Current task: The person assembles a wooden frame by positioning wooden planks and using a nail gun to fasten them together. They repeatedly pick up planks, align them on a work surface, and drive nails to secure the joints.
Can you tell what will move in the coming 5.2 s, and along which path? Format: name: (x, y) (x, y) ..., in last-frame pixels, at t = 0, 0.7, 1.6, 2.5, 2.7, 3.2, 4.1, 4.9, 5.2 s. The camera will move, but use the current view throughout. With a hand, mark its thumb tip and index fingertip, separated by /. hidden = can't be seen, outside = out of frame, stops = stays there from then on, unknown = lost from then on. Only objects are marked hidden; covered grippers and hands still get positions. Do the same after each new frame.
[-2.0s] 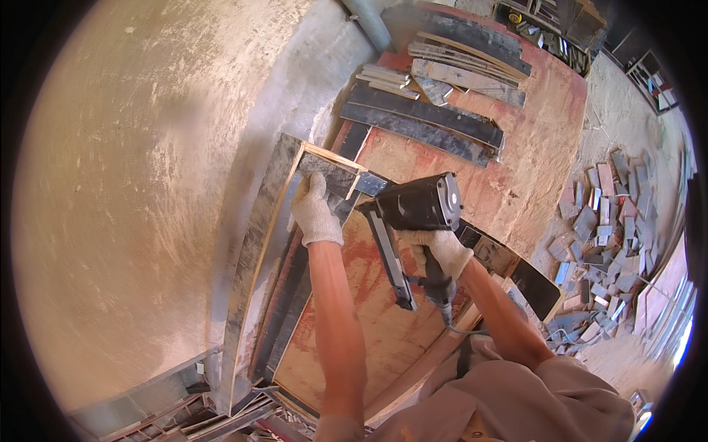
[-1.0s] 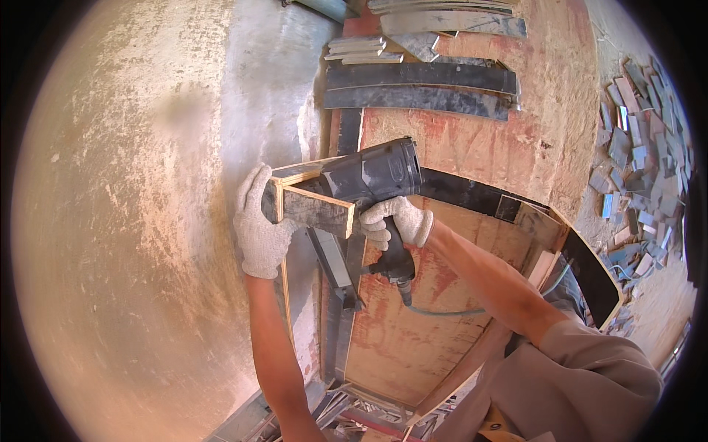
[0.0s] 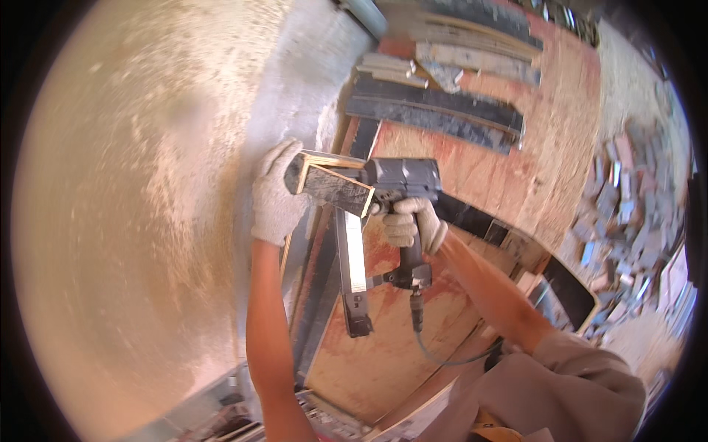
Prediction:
black pneumatic nail gun: (396, 186) hidden (265, 114) (637, 194) (643, 286) (639, 270) (624, 211) (602, 187) (597, 176)
wide black plank: (440, 99) (440, 99) (440, 99) (440, 99) (440, 99) (451, 107) (509, 318) (478, 295) (463, 280)
left hand: (305, 192)/(299, 145) (285, 178)/(319, 170) (297, 182)/(334, 173) (427, 176)/(431, 185) (475, 141)/(471, 151) (460, 127)/(465, 128) (510, 298)/(480, 282) (522, 298)/(486, 290) (532, 290)/(493, 285)
right hand: (402, 205)/(383, 214) (612, 240)/(653, 276) (314, 141)/(322, 139) (626, 205)/(622, 192) (632, 304)/(632, 306) (631, 289)/(631, 290) (626, 236)/(623, 234) (608, 208)/(606, 209) (606, 200)/(604, 198)

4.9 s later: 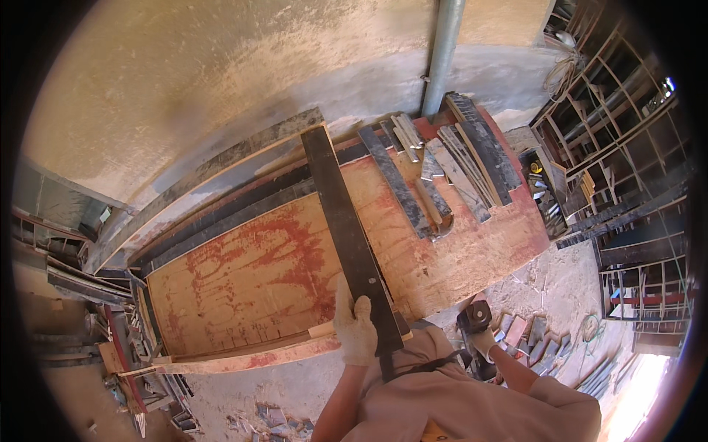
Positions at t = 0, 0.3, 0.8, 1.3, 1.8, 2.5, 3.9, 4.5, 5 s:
black pneumatic nail gun: (475, 319) (475, 304) (470, 303) (469, 302) (468, 300) (469, 302) (347, 93) (498, 245) (485, 365)
wide black plank: (347, 234) (346, 221) (357, 205) (346, 212) (348, 211) (347, 209) (349, 219) (369, 263) (381, 290)
left hand: (363, 298)/(345, 273) (372, 298)/(351, 274) (383, 307)/(363, 281) (372, 298)/(350, 274) (373, 298)/(352, 275) (375, 295)/(354, 278) (375, 292)/(354, 270) (395, 331)/(378, 304) (396, 318)/(379, 291)
right hand: (468, 336)/(467, 336) (470, 324)/(469, 322) (467, 321)/(464, 319) (467, 320)/(464, 319) (466, 318)/(463, 315) (465, 318)/(463, 314) (359, 118)/(360, 121) (476, 273)/(467, 261) (457, 377)/(454, 382)

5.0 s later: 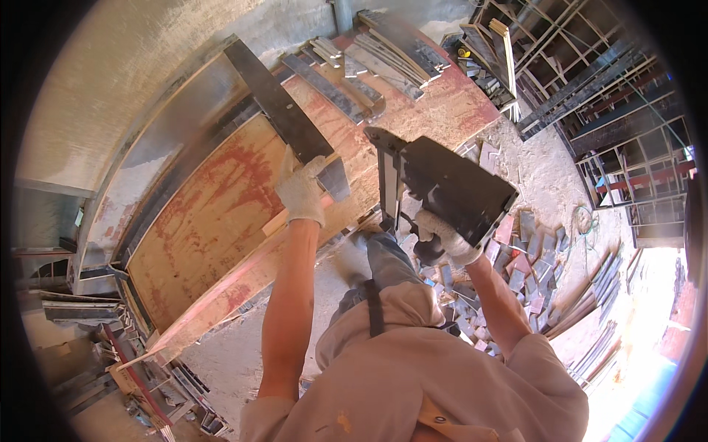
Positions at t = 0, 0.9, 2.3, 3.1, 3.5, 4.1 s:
black pneumatic nail gun: (448, 193) (386, 230) (376, 243) (330, 48) (290, 24) (262, 12)
wide black plank: (282, 105) (293, 119) (284, 116) (263, 93) (251, 73) (253, 78)
left hand: (323, 157)/(301, 140) (284, 123)/(326, 135) (277, 123)/(326, 134) (264, 68)/(256, 82) (265, 70)/(259, 84) (268, 65)/(267, 75)
right hand: (421, 218)/(421, 227) (366, 240)/(363, 234) (357, 245)/(354, 230) (341, 76)/(330, 64) (286, 43)/(291, 42) (271, 32)/(274, 32)

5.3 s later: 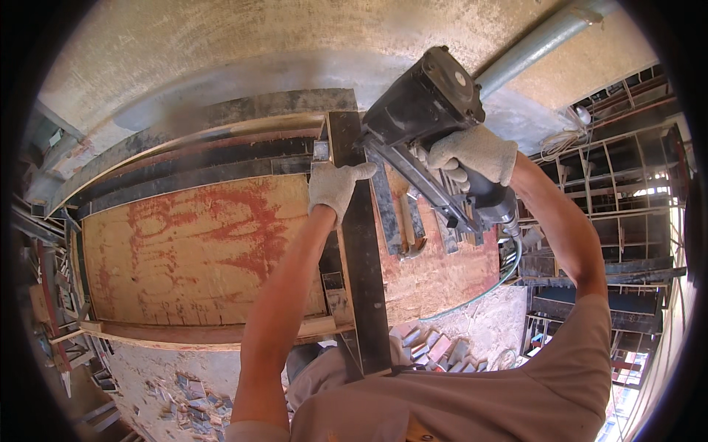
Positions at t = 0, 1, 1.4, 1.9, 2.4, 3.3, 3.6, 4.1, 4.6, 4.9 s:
black pneumatic nail gun: (426, 110) hidden hidden (187, 363) (153, 407) (91, 360) (60, 309) hidden hidden hidden
wide black plank: (363, 243) (387, 248) (387, 248) (387, 248) (387, 248) (387, 248) (387, 248) hidden hidden hidden
long weathered gray plank: (183, 124) (183, 124) (183, 124) (183, 124) (159, 139) (119, 158) (114, 163) (94, 183) (80, 191) (74, 192)
left hand: (362, 169)/(356, 169) (229, 318)/(233, 311) (88, 361)/(91, 358) (48, 256)/(50, 251) (55, 200)/(54, 199) (47, 212)/(44, 184) (48, 209)/(48, 188) (45, 212)/(44, 191) stops
right hand: (431, 160)/(436, 162) (325, 319)/(332, 325) (258, 373)/(264, 377) (184, 378)/(189, 379) (146, 406)/(147, 408) (90, 367)/(91, 369) (63, 335)/(65, 329) unknown

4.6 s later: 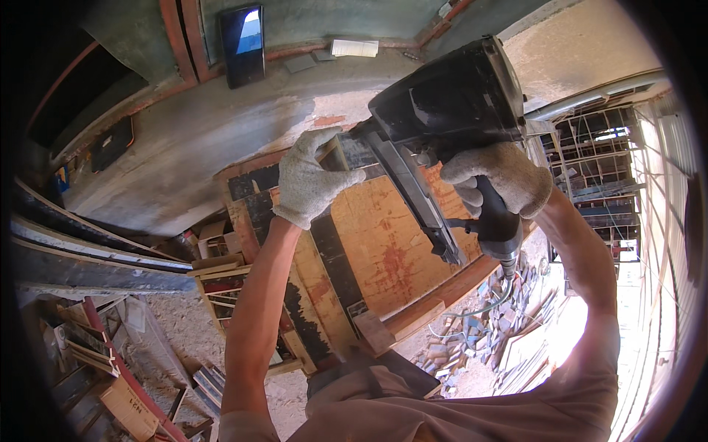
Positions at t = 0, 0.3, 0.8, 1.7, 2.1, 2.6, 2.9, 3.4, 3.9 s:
black pneumatic nail gun: (451, 113) (451, 113) (453, 107) (448, 102) (458, 105) (451, 122) (445, 121) (441, 116) (419, 124)
left hand: (362, 177)/(343, 133) (362, 177)/(343, 134) (363, 171)/(348, 125) (352, 166)/(352, 132) (358, 167)/(353, 131) (364, 171)/(356, 131) (359, 172)/(349, 127) (269, 322)/(263, 330) (282, 318)/(273, 326)
right hand: (453, 174)/(437, 167) (449, 173)/(436, 168) (453, 164)/(447, 164) (455, 157)/(458, 165) (461, 162)/(466, 169) (463, 180)/(452, 179) (463, 177)/(455, 178) (451, 156)/(469, 161) (425, 159)/(427, 162)

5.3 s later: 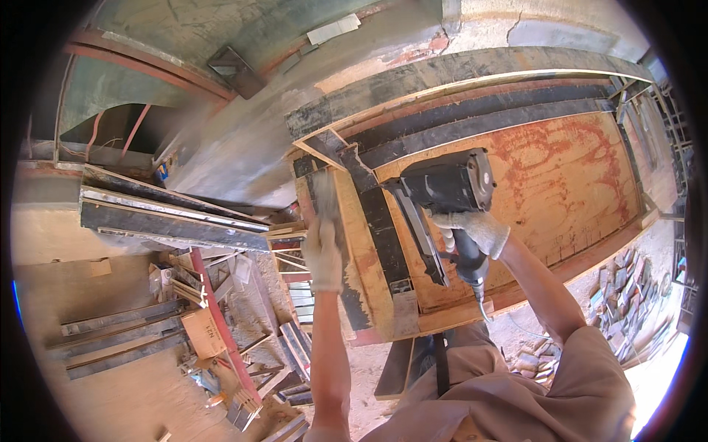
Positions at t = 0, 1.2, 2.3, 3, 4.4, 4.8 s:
black pneumatic nail gun: (445, 190) (387, 146) (395, 146) (366, 73) (313, 62) (426, 78)
short gray wooden block: (324, 199) (296, 155) (300, 152) hidden hidden hidden
left hand: (324, 225)/(323, 220) (327, 156)/(287, 139) (332, 148)/(289, 141) (298, 122)/(322, 140) (312, 117)/(326, 124) (315, 148)/(336, 159)
right hand: (435, 219)/(434, 222) (382, 163)/(359, 165) (394, 165)/(377, 170) (382, 135)/(389, 143) (350, 112)/(357, 109) (441, 133)/(451, 143)

